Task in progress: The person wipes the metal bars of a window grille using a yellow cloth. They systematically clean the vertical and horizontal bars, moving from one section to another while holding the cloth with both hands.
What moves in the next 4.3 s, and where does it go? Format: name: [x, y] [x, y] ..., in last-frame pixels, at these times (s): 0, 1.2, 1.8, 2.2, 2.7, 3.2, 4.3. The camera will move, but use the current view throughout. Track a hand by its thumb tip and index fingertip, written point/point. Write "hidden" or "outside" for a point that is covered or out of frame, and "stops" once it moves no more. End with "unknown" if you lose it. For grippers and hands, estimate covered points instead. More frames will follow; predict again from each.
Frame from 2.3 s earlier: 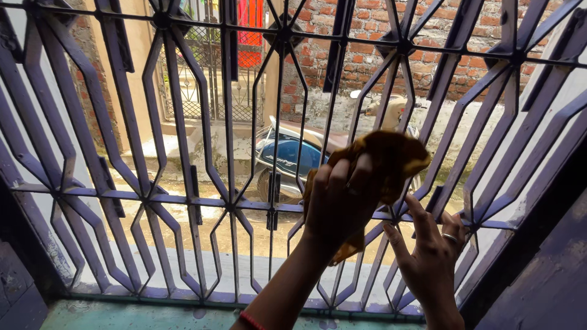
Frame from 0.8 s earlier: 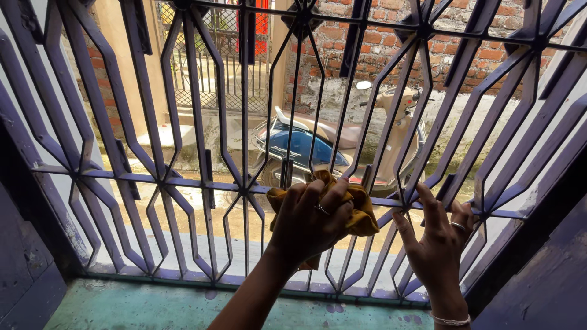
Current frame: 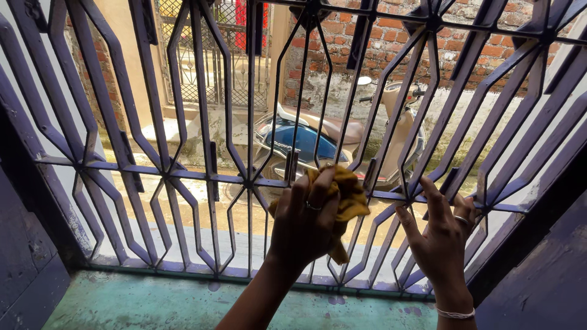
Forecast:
yellow cloth: [335, 202] [350, 207] [379, 202] [365, 204] [382, 195] [426, 193] [423, 205]
left hand: [346, 209]/[331, 197] [263, 173]/[271, 147] [279, 187]/[280, 150] [276, 183]/[281, 148] [278, 180]/[281, 147] [277, 181]/[282, 150] [277, 181]/[277, 152]
right hand: [398, 208]/[421, 179] [335, 214]/[335, 197] [365, 202]/[389, 186] [359, 213]/[363, 190] [367, 207]/[375, 179] [419, 190]/[430, 173] [398, 212]/[412, 202]

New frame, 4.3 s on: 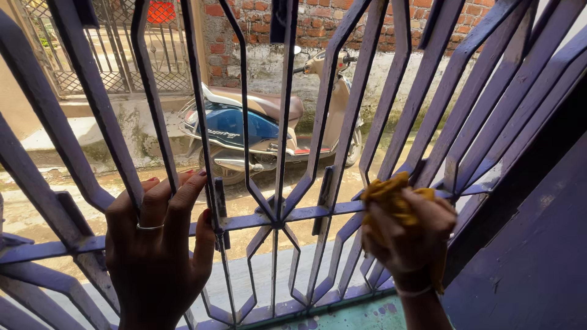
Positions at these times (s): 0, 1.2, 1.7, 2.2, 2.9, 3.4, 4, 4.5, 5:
yellow cloth: [396, 206] [447, 163] [396, 189] [491, 65] outside outside outside outside outside
left hand: [207, 213]/[197, 176] [213, 211]/[204, 174] [190, 214]/[192, 183] outside outside outside outside outside outside
right hand: [368, 219]/[383, 206] [417, 170]/[436, 146] [391, 182]/[410, 158] [479, 84]/[488, 41] outside outside outside outside outside

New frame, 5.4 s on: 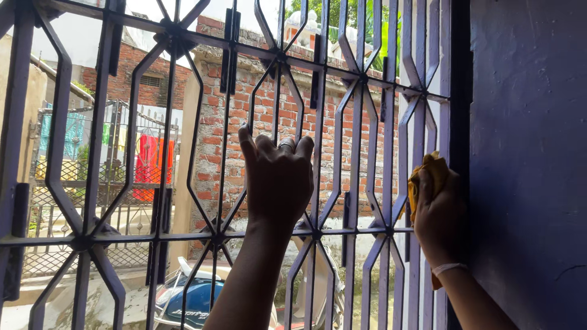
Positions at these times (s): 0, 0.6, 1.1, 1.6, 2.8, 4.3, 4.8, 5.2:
yellow cloth: [428, 188] [399, 154] [399, 181] [403, 140] [408, 220] [394, 163] [391, 187] [391, 213]
left hand: [302, 148]/[296, 151] [305, 147]/[300, 144] [306, 151]/[302, 146] [310, 148]/[304, 143] [306, 150]/[304, 145] [308, 151]/[308, 143] [308, 154]/[308, 142] [306, 155]/[306, 148]
right hand: [422, 174]/[436, 168] [392, 131]/[414, 102] [382, 151]/[413, 131] [384, 112]/[417, 103] [389, 198]/[408, 183] [375, 154]/[376, 132] [370, 137]/[374, 128] [365, 194]/[368, 182]

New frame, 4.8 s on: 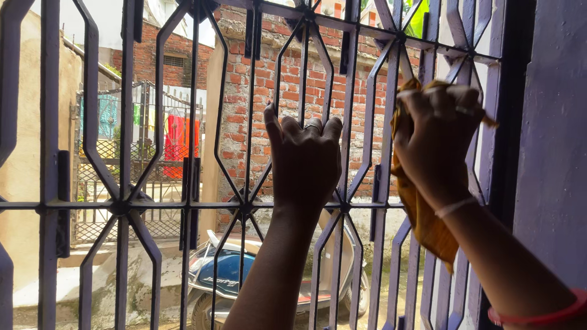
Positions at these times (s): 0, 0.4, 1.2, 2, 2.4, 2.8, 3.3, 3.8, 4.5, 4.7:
yellow cloth: [422, 170] [421, 198] [445, 178] [407, 164] [409, 195] [420, 248] [388, 254] [422, 228] [439, 227] [436, 235]
left hand: [329, 130]/[329, 117] [327, 132]/[326, 124] [327, 134]/[325, 126] [333, 129]/[328, 123] [330, 132]/[327, 130] [331, 132]/[330, 127] [332, 130]/[330, 125] [331, 132]/[328, 128] stops
right hand: [400, 112]/[405, 102] [392, 176]/[395, 163] [422, 88]/[434, 78] [389, 107]/[393, 81] [373, 177]/[384, 155] [393, 211]/[393, 210] [373, 205]/[374, 190] [382, 191]/[378, 180] [455, 170]/[441, 153] [406, 188]/[404, 173]

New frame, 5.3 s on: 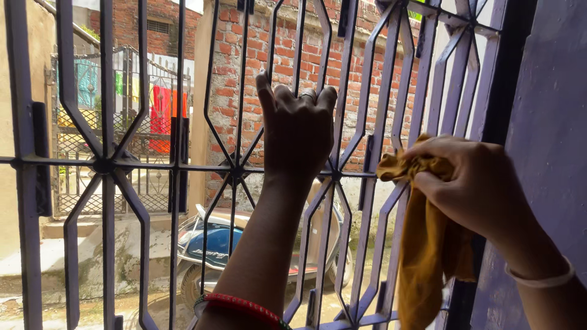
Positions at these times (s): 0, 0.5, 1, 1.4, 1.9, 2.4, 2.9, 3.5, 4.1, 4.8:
yellow cloth: [427, 220] [396, 211] [432, 234] [439, 177] [432, 194] [443, 213] [452, 203] [457, 206] [490, 180] [455, 217]
right hand: [419, 171]/[410, 152] [390, 194]/[379, 164] [444, 192]/[438, 185] [448, 158]/[455, 126] [419, 189]/[428, 166] [421, 197]/[428, 166] [459, 175]/[462, 149] [451, 166]/[448, 151] [508, 151]/[519, 137] [431, 191]/[451, 180]

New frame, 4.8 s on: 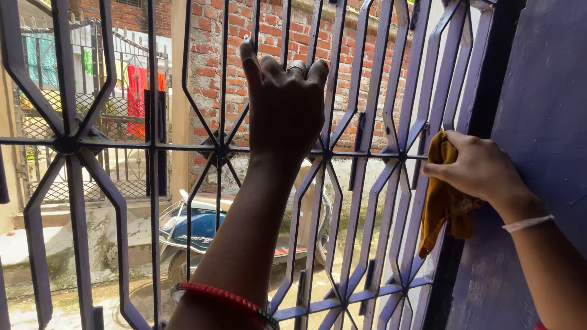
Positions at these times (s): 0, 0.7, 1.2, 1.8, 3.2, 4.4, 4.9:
yellow cloth: [445, 192] [440, 200] [379, 152] [373, 210] [281, 197] [236, 176] [230, 202]
left hand: [314, 75]/[313, 57] [321, 74]/[314, 69] [317, 74]/[313, 66] [315, 85]/[323, 66] [328, 136]/[313, 75] [271, 104]/[275, 68] [315, 152]/[294, 93]
right hand: [422, 168]/[442, 156] [450, 152]/[450, 148] [378, 146]/[380, 125] [369, 167]/[355, 155] [356, 126]/[354, 100] [362, 131]/[358, 106] [361, 134]/[360, 107]

